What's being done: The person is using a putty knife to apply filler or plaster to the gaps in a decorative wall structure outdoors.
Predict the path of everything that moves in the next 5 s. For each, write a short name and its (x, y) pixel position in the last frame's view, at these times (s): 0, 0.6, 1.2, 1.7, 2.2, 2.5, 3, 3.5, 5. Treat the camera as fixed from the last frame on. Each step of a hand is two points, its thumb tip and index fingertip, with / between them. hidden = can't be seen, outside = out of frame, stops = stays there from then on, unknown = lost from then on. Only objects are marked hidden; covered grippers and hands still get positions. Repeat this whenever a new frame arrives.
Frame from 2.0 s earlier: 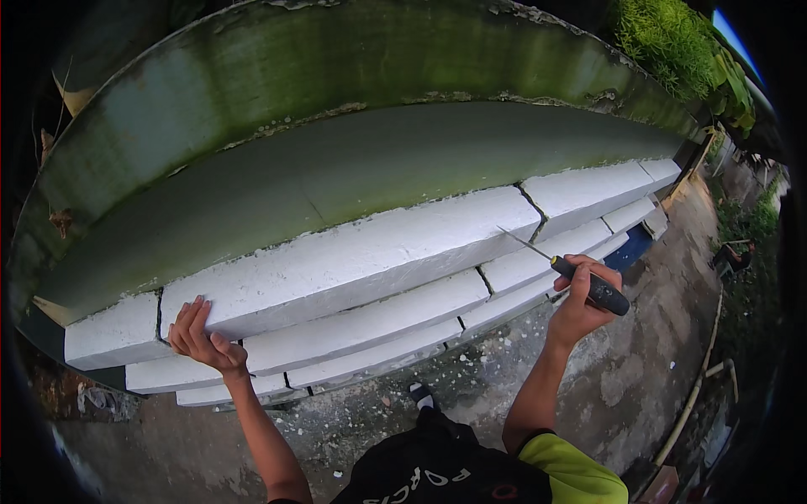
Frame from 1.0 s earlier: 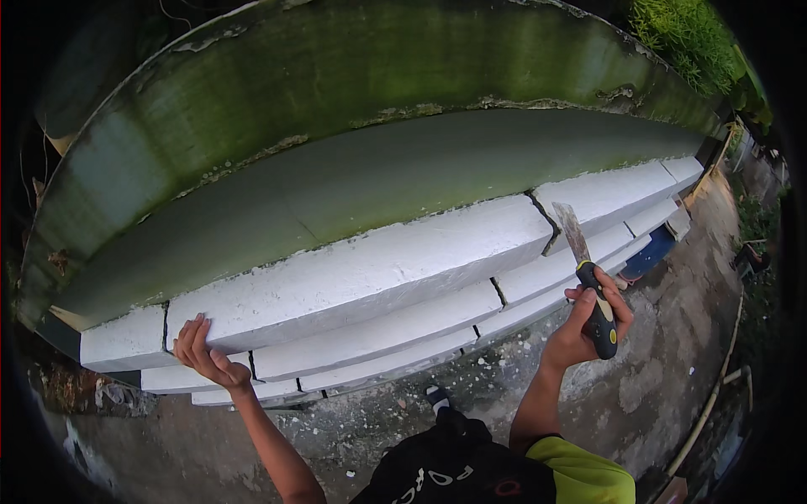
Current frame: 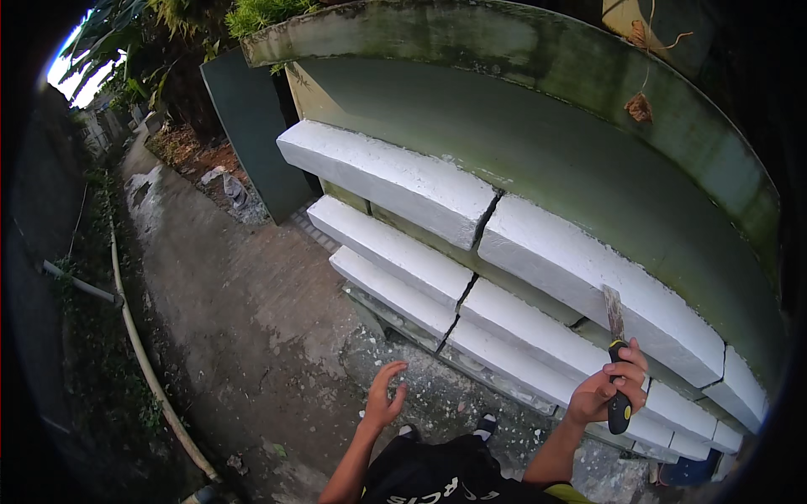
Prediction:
putty knife with black and yellow handle: (618, 350) (501, 277) (519, 247) (501, 246) (491, 245) (484, 241) (443, 218) (423, 205) (360, 174)
left hand: (403, 384)/(403, 368) (336, 374)/(336, 365) (323, 311)/(328, 306) (327, 289)/(329, 288) (330, 294)/(331, 292) (332, 292)/(333, 291) (329, 296)/(328, 295) (314, 291)/(313, 290) (307, 299)/(307, 298)
right hand: (601, 390)/(617, 381) (536, 319)/(528, 313) (567, 276)/(585, 256) (559, 263)/(560, 254) (546, 257)/(544, 253) (541, 248)/(534, 249) (500, 222)/(496, 222) (463, 204)/(461, 200) (385, 167)/(384, 168)

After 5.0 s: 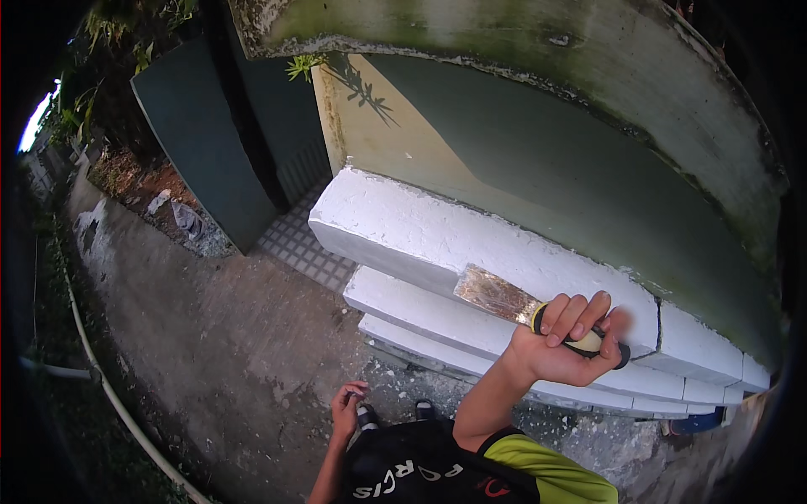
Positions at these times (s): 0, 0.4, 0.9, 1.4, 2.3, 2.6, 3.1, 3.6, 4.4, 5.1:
putty knife with black and yellow handle: (542, 318) (460, 284) (438, 275) (406, 258) (396, 308) (506, 371) (620, 445) (643, 371) (627, 343) (617, 347)
left hand: (359, 395)/(360, 395) (341, 399)/(342, 399) (323, 405)/(322, 402) (319, 399)/(319, 398) (316, 403)/(316, 400) (321, 381)/(317, 368) (417, 296)/(429, 258) (421, 279)/(425, 250) (425, 268)/(428, 253) (422, 271)/(428, 255)
right hand: (612, 328)/(602, 323) (538, 288)/(532, 285) (518, 277)/(514, 273) (481, 255)/(479, 255) (453, 334)/(467, 313) (559, 444)/(576, 403) outside/(643, 499) (646, 432)/(652, 413) (660, 379)/(648, 371) (640, 381)/(635, 377)

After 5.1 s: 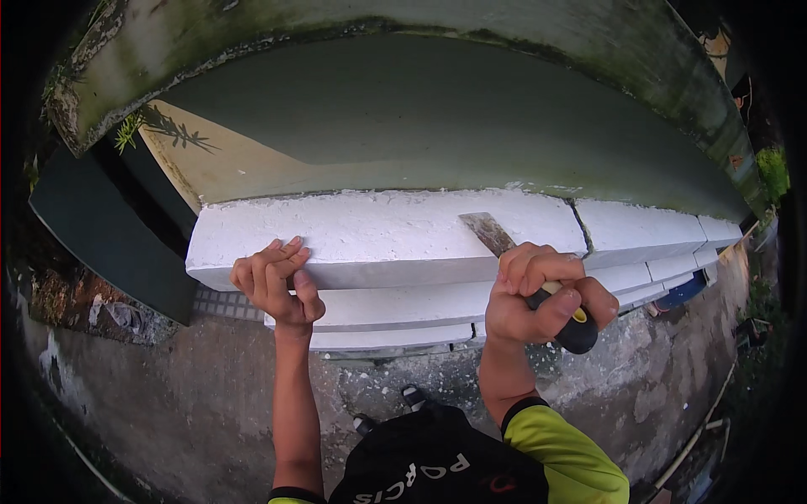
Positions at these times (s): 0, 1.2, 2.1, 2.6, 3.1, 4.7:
putty knife with black and yellow handle: (522, 271) (476, 275) (388, 248) (299, 262) (235, 253) (203, 279)
left hand: (301, 274)/(301, 256) (306, 273)/(306, 254) (220, 257)/(195, 240) (200, 246)/(209, 223) (203, 244)/(209, 223) (185, 251)/(201, 230)
right hand: (567, 298)/(564, 292) (539, 269)/(538, 269) (459, 244)/(466, 256) (363, 246)/(379, 255) (252, 216)/(278, 227) (168, 331)/(179, 315)

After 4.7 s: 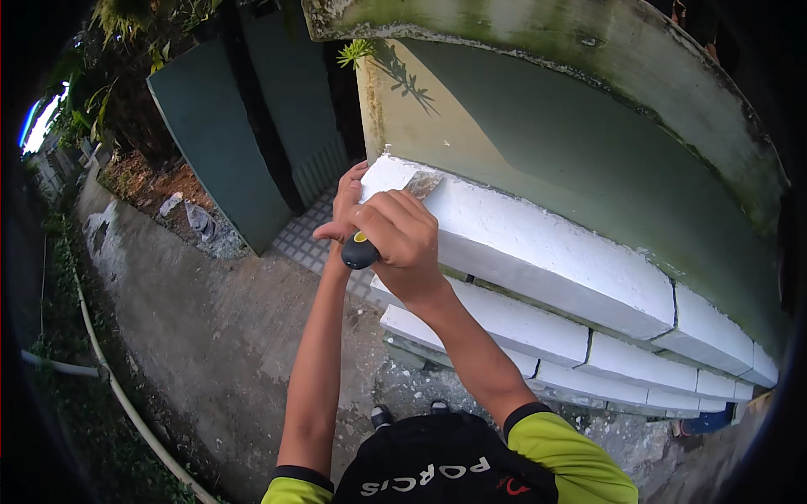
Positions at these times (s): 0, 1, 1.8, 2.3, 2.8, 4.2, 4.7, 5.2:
putty knife with black and yellow handle: (393, 214) (570, 306) (644, 314) (665, 327) (686, 356) (680, 358) (681, 326) (645, 370)
left hand: (345, 186)/(365, 175) (343, 182)/(363, 171) (325, 182)/(342, 174) unknown
right hand: (323, 243)/(352, 235) (526, 281)/(549, 310) (645, 315)/(643, 346) (674, 323)/(665, 350) (699, 348)/(690, 372) (686, 365)/(686, 384) (680, 324)/(677, 347) (655, 352)/(651, 378)

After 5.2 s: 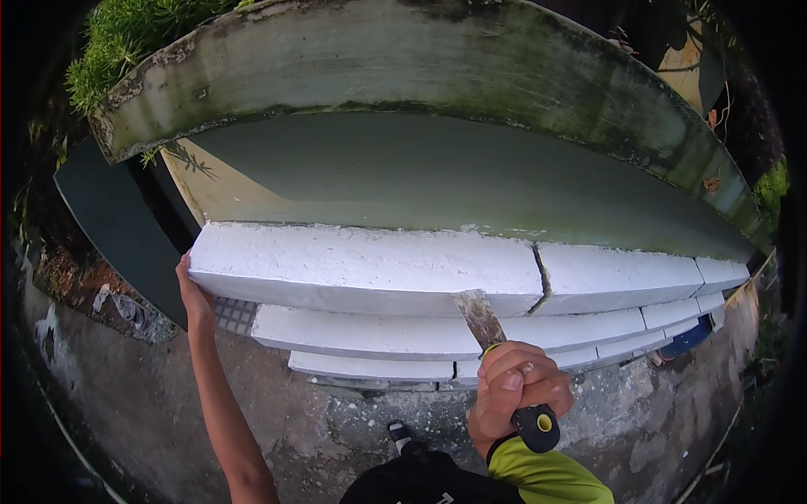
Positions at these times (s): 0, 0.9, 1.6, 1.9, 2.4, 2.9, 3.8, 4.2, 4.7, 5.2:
putty knife with black and yellow handle: (501, 358) (441, 293) (475, 295) (438, 287) (363, 347) (388, 355) (503, 410) (490, 421) (479, 426) (486, 435)
left hand: (180, 255)/(197, 242) (191, 250)/(209, 233) (192, 249)/(213, 232) (190, 249)/(209, 232) (193, 247)/(213, 231) (190, 245)/(201, 232) (384, 268)/(359, 227) (369, 260)/(347, 232) (414, 270)/(404, 242) (460, 330)/(468, 286)
right hand: (506, 334)/(517, 364) (435, 281)/(452, 318) (473, 275)/(486, 309) (426, 267)/(438, 299) (346, 355)/(368, 377) (377, 377)/(398, 387) (506, 425)/(513, 432) (498, 431)/(504, 434) (480, 434)/(489, 438) (486, 446)/(494, 451)

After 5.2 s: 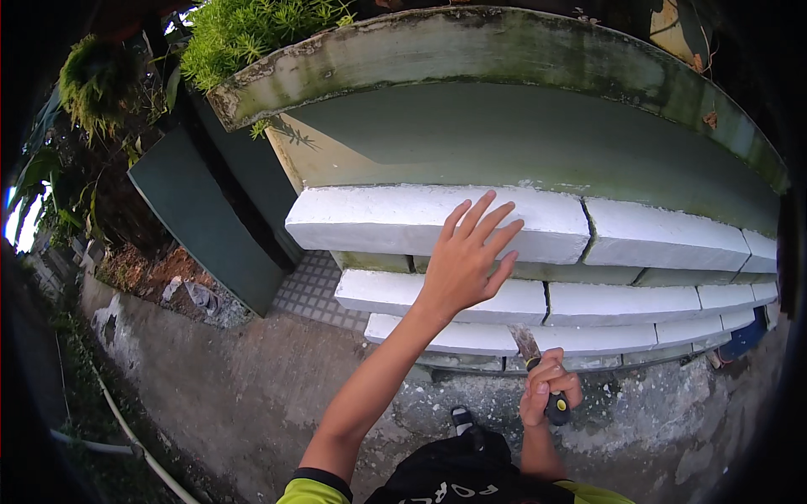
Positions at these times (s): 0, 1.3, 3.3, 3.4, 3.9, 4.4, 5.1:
putty knife with black and yellow handle: (538, 369) (612, 273) (593, 222) (606, 227) (502, 256) (393, 234) (363, 193)
left hand: (514, 265)/(518, 228) (320, 209)/(316, 187) (320, 224)/(318, 205) (324, 224)/(320, 205) (325, 230)/(323, 212) (286, 224)/(287, 212) (303, 229)/(302, 214)
right hand: (538, 379)/(546, 388) (644, 286)/(633, 297) (607, 225)/(605, 224) (613, 236)/(612, 231) (506, 254)/(509, 252) (402, 229)/(403, 226) (365, 169)/(363, 178)

